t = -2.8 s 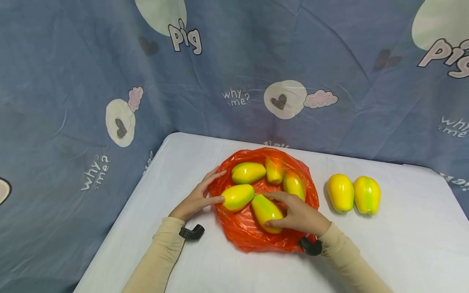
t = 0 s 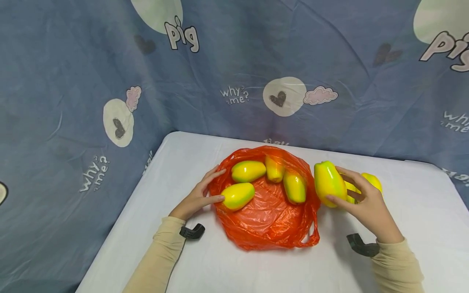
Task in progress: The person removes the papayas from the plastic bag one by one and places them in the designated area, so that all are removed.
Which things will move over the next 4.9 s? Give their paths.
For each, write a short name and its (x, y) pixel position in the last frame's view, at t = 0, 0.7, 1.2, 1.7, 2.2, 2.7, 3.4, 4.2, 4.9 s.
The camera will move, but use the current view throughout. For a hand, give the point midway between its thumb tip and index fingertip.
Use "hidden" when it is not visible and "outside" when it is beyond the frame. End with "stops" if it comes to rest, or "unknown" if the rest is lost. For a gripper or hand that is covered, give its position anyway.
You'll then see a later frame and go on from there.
yellow-green papaya: (331, 184) (359, 181) (383, 181) (396, 185) (403, 190) (400, 196) (396, 198) stops
right hand: (323, 182) (354, 179) (377, 178) (391, 182) (399, 187) (395, 192) (389, 192) (387, 193) (393, 192)

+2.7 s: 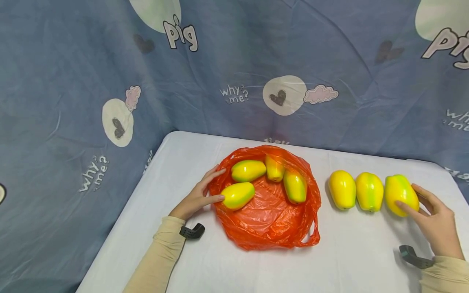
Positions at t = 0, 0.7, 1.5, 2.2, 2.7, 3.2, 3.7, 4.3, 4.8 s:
right hand: (396, 191) (390, 192) (389, 192) (394, 191) (399, 186) (379, 181) (346, 181) (310, 180) (284, 182)

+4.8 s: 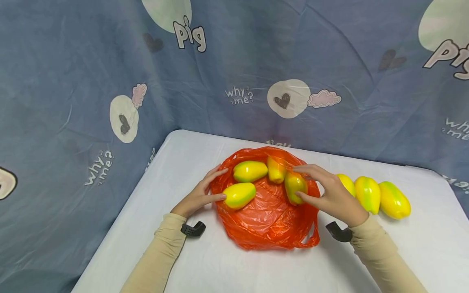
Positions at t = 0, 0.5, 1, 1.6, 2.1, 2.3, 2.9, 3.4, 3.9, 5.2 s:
yellow-green papaya: (239, 195) (239, 195) (239, 195) (239, 195) (240, 198) (240, 199) (240, 200) (241, 200) (245, 199) (268, 185)
right hand: (286, 183) (263, 184) (250, 184) (234, 190) (233, 196) (233, 196) (227, 197) (230, 198) (235, 196) (261, 183)

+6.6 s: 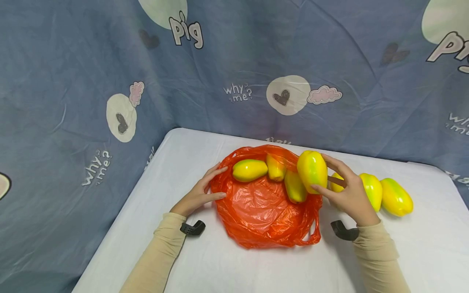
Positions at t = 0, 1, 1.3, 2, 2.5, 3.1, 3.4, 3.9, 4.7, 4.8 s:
yellow-green papaya: (312, 172) (352, 171) (369, 172) (406, 176) (423, 183) (430, 192) (424, 196) (421, 200) hidden hidden
right hand: (308, 171) (351, 172) (367, 172) (405, 178) (426, 184) (436, 195) (429, 197) (422, 198) unknown

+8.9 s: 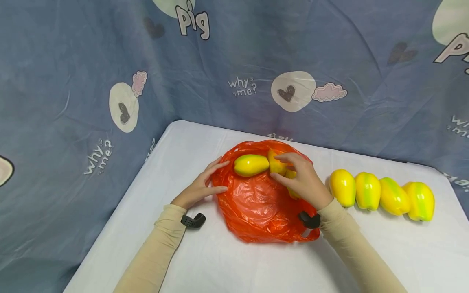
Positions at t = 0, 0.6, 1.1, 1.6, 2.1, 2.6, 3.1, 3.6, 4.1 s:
yellow-green papaya: (251, 165) (251, 165) (248, 168) (250, 177) (250, 177) (250, 178) (252, 176) (257, 176) (262, 177)
right hand: (265, 166) (248, 163) (239, 166) (238, 171) (239, 170) (239, 172) (240, 171) (245, 171) (252, 172)

